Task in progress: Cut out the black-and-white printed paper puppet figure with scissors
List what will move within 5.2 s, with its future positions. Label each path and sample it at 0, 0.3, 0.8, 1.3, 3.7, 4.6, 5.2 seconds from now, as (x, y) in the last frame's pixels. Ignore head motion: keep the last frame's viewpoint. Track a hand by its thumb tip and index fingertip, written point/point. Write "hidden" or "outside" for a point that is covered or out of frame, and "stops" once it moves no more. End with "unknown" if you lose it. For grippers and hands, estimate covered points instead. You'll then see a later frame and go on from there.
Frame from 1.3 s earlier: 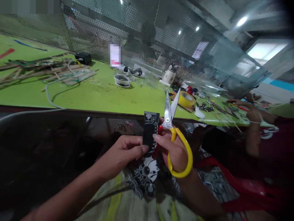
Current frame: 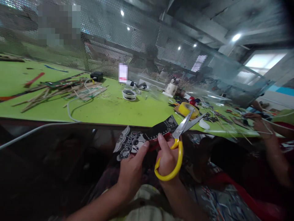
black-and-white printed paper puppet figure: (144, 137) (148, 133) (141, 131) (147, 135) (145, 141) stops
scissors with yellow and red handles: (175, 140) (177, 139) (172, 171) hidden (161, 170) stops
left hand: (148, 149)/(146, 145) (150, 137)/(152, 137) (144, 134)/(144, 135) (152, 139)/(150, 142) (149, 146)/(152, 150) stops
right hand: (160, 135)/(163, 136) (161, 132)/(165, 135) (163, 165)/(164, 158) unknown

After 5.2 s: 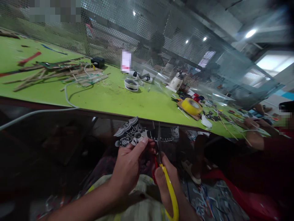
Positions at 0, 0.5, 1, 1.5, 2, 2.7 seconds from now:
black-and-white printed paper puppet figure: (146, 133) (146, 134) (146, 134) (146, 134) (148, 136) (149, 139)
left hand: (151, 139)/(153, 142) (149, 140)/(152, 143) (149, 139)/(152, 143) (150, 139)/(153, 143) (122, 126)/(126, 120) (147, 143)/(145, 147)

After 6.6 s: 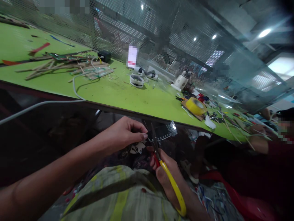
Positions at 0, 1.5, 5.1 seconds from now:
black-and-white printed paper puppet figure: (150, 137) (148, 146) (158, 156)
left hand: (151, 138)/(148, 142) (151, 143)/(146, 143) (161, 146)/(159, 149)

